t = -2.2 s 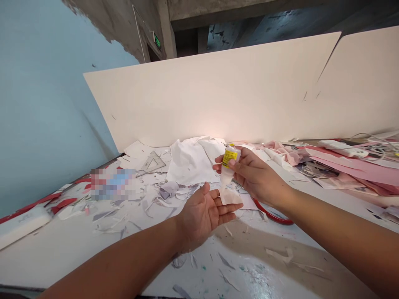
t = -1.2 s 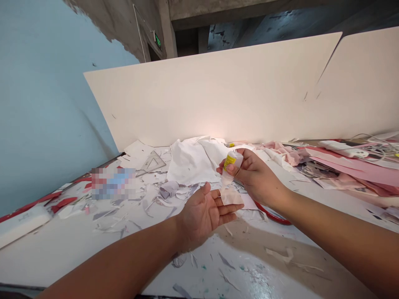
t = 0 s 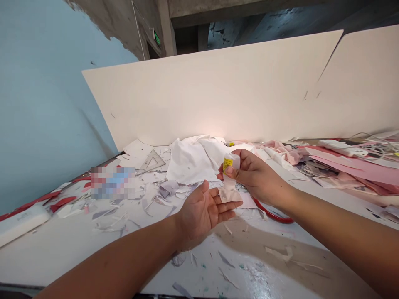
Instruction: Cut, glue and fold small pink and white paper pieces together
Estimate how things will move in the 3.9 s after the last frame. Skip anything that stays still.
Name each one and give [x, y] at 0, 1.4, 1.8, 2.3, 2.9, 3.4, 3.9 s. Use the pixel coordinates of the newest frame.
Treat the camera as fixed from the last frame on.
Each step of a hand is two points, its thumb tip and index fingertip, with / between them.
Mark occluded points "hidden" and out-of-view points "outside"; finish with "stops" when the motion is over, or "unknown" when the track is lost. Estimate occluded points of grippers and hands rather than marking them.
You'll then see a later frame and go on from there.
small glue bottle with yellow label: [231, 169] [240, 162] [241, 161] [241, 163] [244, 148] [270, 129] [264, 172]
right hand: [226, 166]/[227, 160] [234, 160]/[236, 154] [233, 159]/[235, 151] [233, 163]/[238, 153] [239, 150]/[247, 141] [266, 139]/[272, 136] [261, 173]/[267, 170]

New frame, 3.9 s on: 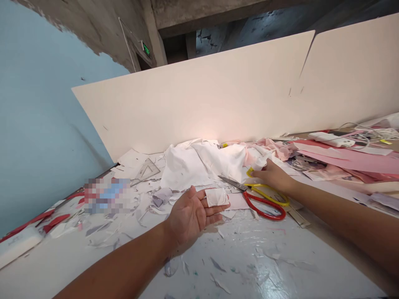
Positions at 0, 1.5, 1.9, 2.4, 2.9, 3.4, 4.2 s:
small thin whitish square piece: [217, 197] [226, 210] [224, 201] [218, 204] [214, 206] [212, 211] [209, 206]
left hand: [195, 184]/[215, 188] [206, 192]/[229, 201] [204, 191]/[223, 201] [206, 202]/[213, 201] [205, 197]/[209, 204] [209, 204]/[203, 209] [206, 197]/[209, 203]
right hand: [250, 173]/[255, 169] [222, 200]/[233, 198] [223, 195]/[233, 192] [214, 192]/[222, 197] [211, 193]/[217, 203] [220, 213]/[213, 217] [241, 205]/[236, 206]

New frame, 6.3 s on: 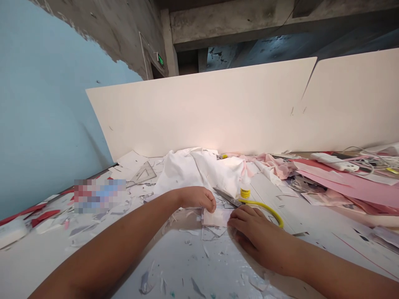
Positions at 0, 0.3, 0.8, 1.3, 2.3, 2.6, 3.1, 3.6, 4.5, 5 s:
right hand: [240, 236]/[231, 235] [241, 237]/[232, 237] [240, 235]/[231, 235] [238, 236]/[230, 235] [241, 236]/[229, 235] [243, 236]/[225, 224] [240, 242]/[218, 225] stops

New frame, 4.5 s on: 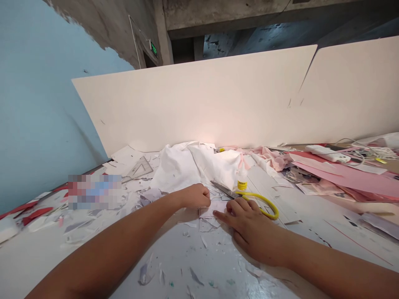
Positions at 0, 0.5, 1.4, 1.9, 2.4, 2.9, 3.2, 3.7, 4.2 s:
left hand: [206, 205]/[204, 205] [204, 202]/[206, 200] [205, 215]/[206, 210] [202, 214]/[201, 210] [200, 207]/[199, 204] [201, 202]/[200, 201] [206, 205]/[203, 211] [213, 232]/[215, 223] [213, 232]/[216, 224]

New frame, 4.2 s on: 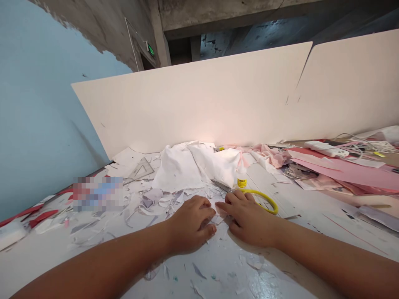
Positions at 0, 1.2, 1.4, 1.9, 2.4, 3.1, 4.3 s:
left hand: [214, 228]/[217, 220] [206, 217]/[206, 216] [206, 217]/[207, 216] [207, 220]/[210, 219] [209, 222]/[214, 219] [203, 209]/[205, 212] [204, 214]/[207, 201]
right hand: [234, 222]/[220, 212] [235, 222]/[217, 211] [235, 222]/[220, 216] [234, 222]/[218, 216] [235, 224]/[216, 216] [235, 224]/[219, 216] [228, 204]/[227, 209]

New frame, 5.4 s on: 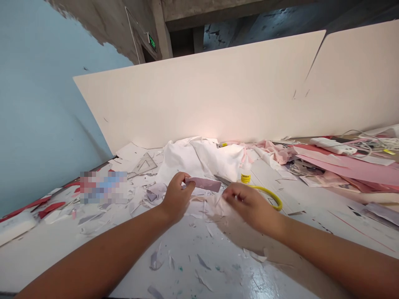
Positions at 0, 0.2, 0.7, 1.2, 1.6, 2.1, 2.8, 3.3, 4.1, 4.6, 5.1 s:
small thin whitish square piece: [218, 206] [235, 197] [240, 186] [235, 196] [233, 216] [232, 222] [232, 221] [232, 221] [232, 222] [232, 222] [234, 212]
pale pink paper strip: [204, 184] [203, 177] [215, 202] [216, 205] stops
left hand: [192, 182]/[191, 184] [191, 179]/[190, 181] [191, 209]/[203, 199] [201, 203]/[207, 200] [203, 203]/[208, 199] [205, 202]/[207, 199] [210, 206]/[208, 197] [206, 202]/[207, 196] [198, 194]/[202, 192] [202, 197]/[205, 194] [210, 193]/[212, 194]
right hand: [227, 193]/[228, 203] [237, 181]/[246, 191] [245, 177]/[250, 186] [242, 186]/[245, 193] [234, 196]/[243, 209] [233, 204]/[241, 215] [233, 204]/[241, 215] [233, 204]/[242, 215] [233, 205]/[241, 215] [233, 205]/[242, 215] [233, 197]/[243, 208]

